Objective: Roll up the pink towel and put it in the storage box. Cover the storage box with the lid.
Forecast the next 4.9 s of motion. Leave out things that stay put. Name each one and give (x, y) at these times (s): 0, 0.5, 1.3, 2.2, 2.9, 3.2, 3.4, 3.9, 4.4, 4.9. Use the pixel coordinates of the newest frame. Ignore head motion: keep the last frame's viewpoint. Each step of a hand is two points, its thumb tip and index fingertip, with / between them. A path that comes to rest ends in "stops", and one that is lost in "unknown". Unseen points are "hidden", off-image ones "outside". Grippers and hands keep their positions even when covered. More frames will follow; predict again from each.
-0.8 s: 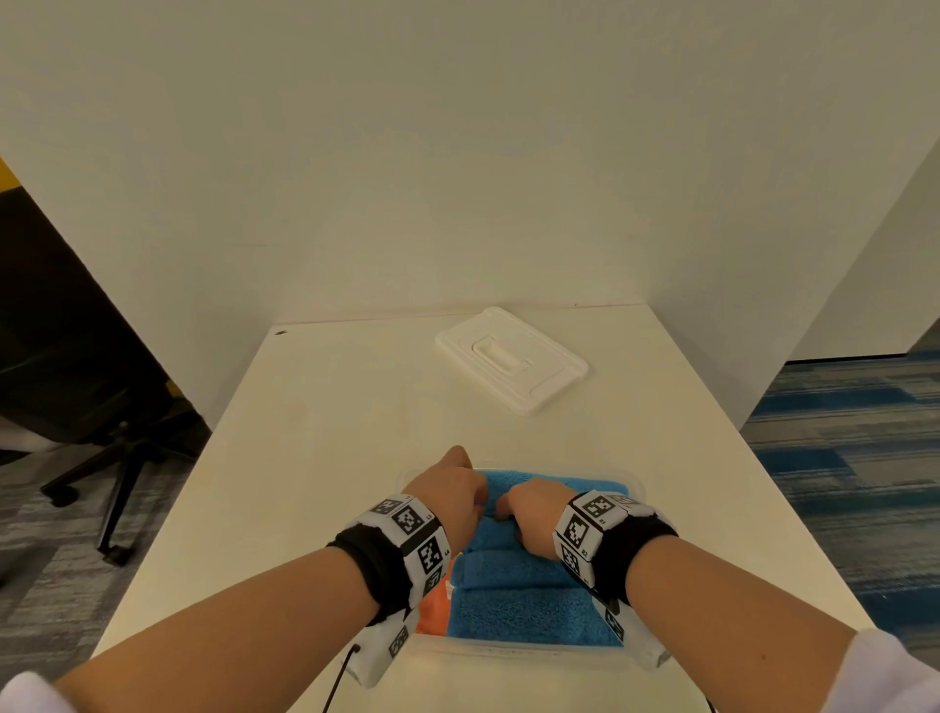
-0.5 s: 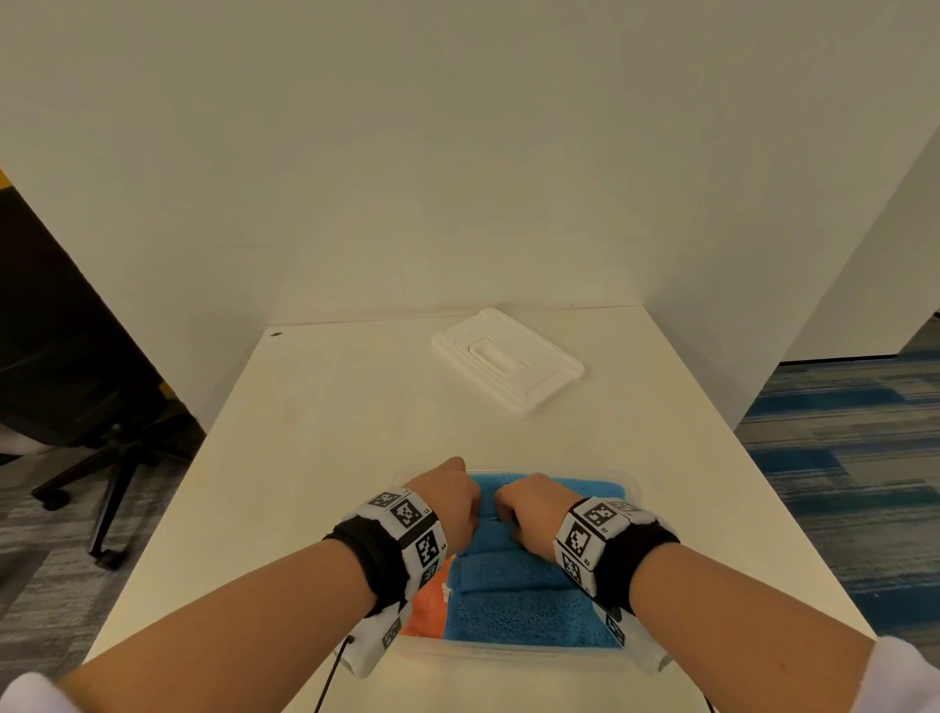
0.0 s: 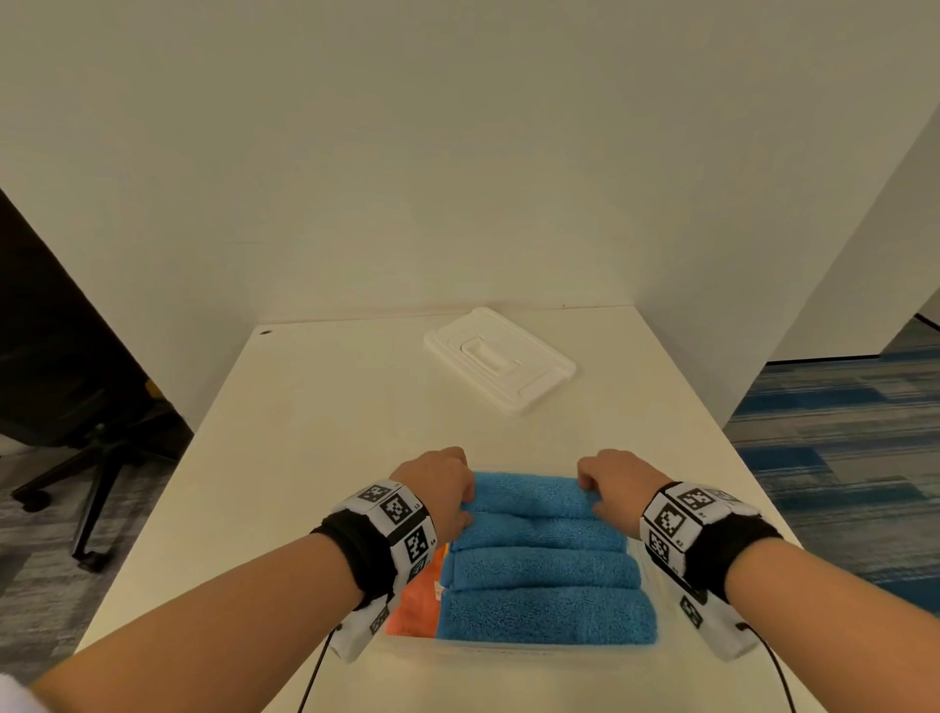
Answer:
left hand: (473, 512)/(467, 495) (465, 512)/(456, 508) (452, 566)/(445, 571) (460, 616)/(481, 567) (466, 617)/(494, 477) (453, 613)/(465, 472) (445, 605)/(456, 467) (434, 427)/(431, 402) (452, 381)/(447, 364) (454, 404)/(456, 380)
right hand: (603, 495)/(584, 489) (601, 513)/(603, 519) (612, 569)/(612, 550) (582, 605)/(578, 549) (579, 614)/(580, 556) (562, 594)/(561, 539) (553, 588)/(553, 536) (562, 403)/(565, 404) (528, 388)/(533, 383) (517, 405)/(509, 373)

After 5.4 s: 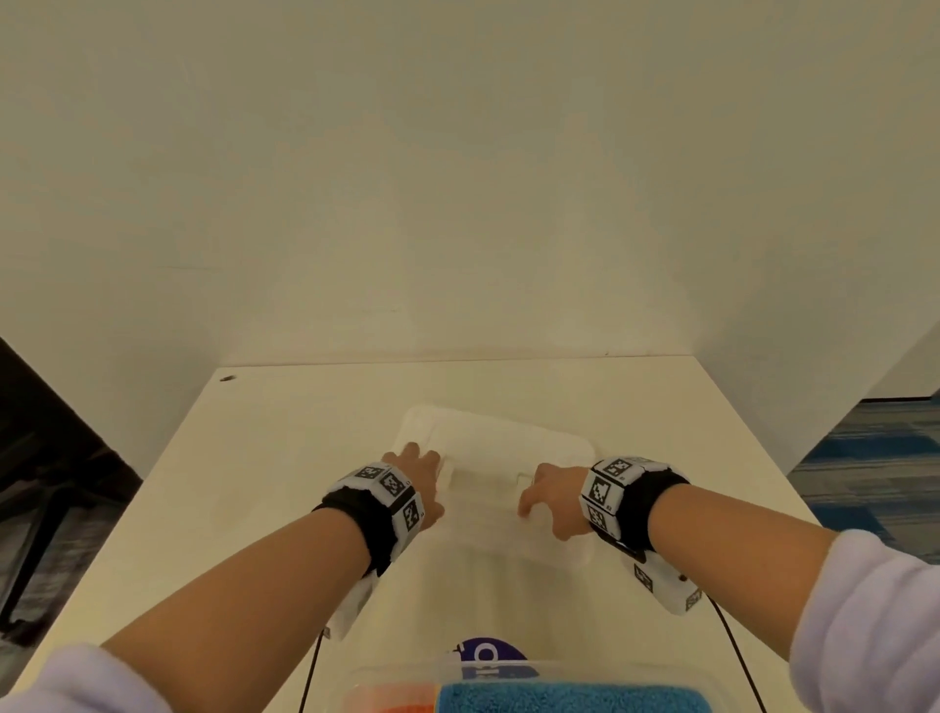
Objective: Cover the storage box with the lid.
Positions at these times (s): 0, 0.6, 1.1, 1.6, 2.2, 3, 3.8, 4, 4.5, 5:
white plastic lid with handle: (495, 482) (478, 534) (467, 494) (510, 541) outside outside (500, 691) (495, 653) (494, 629) (495, 644)
clear plastic storage box: (529, 691) (529, 691) (529, 691) (529, 691) (529, 691) (529, 691) (483, 693) (481, 673) (482, 670) (486, 658)
left hand: (438, 505)/(424, 464) (395, 538)/(368, 524) (363, 511)/(363, 494) (260, 630)/(306, 512) outside outside (329, 712)/(311, 685) (329, 673)/(310, 642) (358, 628)/(314, 604) (355, 656)/(312, 625)
right hand: (562, 528)/(526, 511) (590, 545)/(594, 545) (580, 487)/(577, 484) (782, 644)/(693, 522) outside outside (655, 685)/(695, 655) (619, 640)/(686, 596) (623, 608)/(673, 567) (635, 647)/(692, 591)

